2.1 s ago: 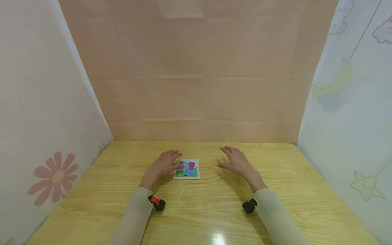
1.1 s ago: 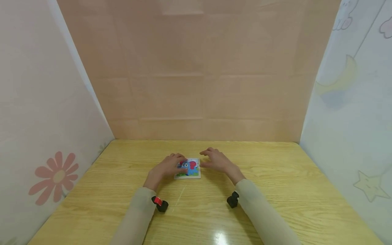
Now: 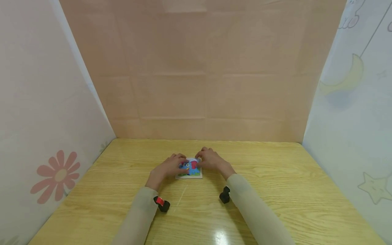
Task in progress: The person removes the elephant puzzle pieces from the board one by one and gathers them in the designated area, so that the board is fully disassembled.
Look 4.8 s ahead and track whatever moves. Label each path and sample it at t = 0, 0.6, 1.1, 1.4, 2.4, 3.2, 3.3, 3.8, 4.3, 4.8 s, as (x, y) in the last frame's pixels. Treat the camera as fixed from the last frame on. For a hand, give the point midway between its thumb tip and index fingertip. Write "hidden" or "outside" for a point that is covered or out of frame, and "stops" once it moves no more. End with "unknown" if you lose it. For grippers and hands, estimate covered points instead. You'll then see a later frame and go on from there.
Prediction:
white and red corner puzzle piece: (196, 161) (196, 161) (196, 161) (197, 160) (207, 159) (217, 160) (218, 160) (224, 160) (227, 161) (231, 162)
right hand: (198, 164) (198, 163) (198, 162) (199, 161) (210, 161) (221, 161) (221, 162) (227, 161) (231, 162) (235, 164)

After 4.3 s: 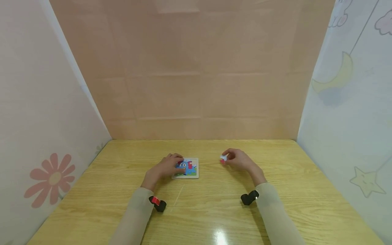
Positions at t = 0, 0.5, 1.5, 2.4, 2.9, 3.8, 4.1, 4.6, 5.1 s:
right hand: (227, 161) (231, 162) (234, 163) (229, 160) (224, 159) (214, 161) (212, 162) (204, 162) (197, 161)

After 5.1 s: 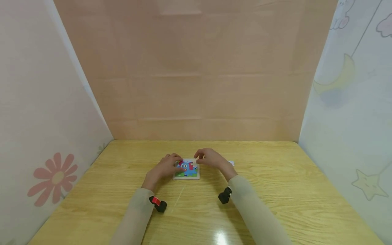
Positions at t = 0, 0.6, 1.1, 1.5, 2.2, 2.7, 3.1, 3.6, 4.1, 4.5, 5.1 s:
light blue edge puzzle piece: (187, 162) (187, 162) (187, 162) (187, 162) (187, 161) (187, 162) (188, 161) (194, 160) (200, 161) (203, 161) (209, 160)
right hand: (198, 162) (195, 164) (193, 165) (193, 166) (193, 164) (193, 166) (195, 164) (202, 163) (208, 164) (211, 164) (217, 162)

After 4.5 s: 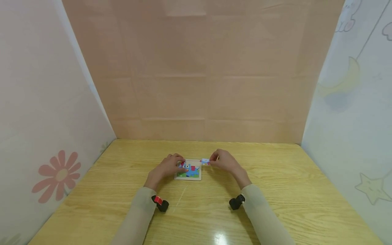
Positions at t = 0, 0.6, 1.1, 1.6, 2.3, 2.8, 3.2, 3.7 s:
light blue edge puzzle piece: (205, 162) (211, 161) (216, 161) (219, 165) stops
right hand: (213, 165) (220, 163) (223, 164) (227, 167) (226, 166) (224, 165) (222, 164) (214, 164)

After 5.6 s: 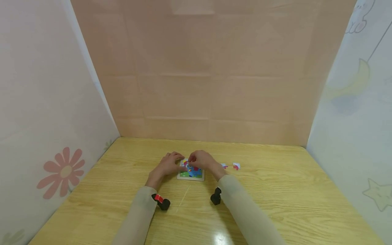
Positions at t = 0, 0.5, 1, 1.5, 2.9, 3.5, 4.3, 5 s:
yellow and red corner puzzle piece: (184, 163) (184, 163) (185, 162) (186, 163) (187, 163) (193, 163) (202, 163) (210, 164)
right hand: (191, 165) (190, 166) (190, 166) (190, 164) (189, 164) (194, 164) (204, 164) (213, 166)

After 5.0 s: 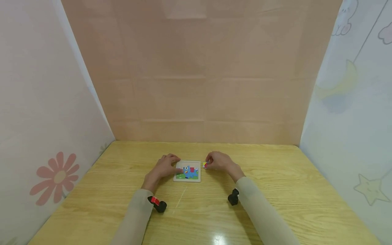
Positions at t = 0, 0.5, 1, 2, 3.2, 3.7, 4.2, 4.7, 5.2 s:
red and blue edge puzzle piece: (194, 170) (194, 170) (194, 170) (194, 170) (195, 170) (195, 169) (196, 167) (201, 166) (212, 166)
right hand: (209, 167) (209, 166) (206, 167) (197, 171) (199, 173) (199, 173) (201, 169) (206, 167) (218, 167)

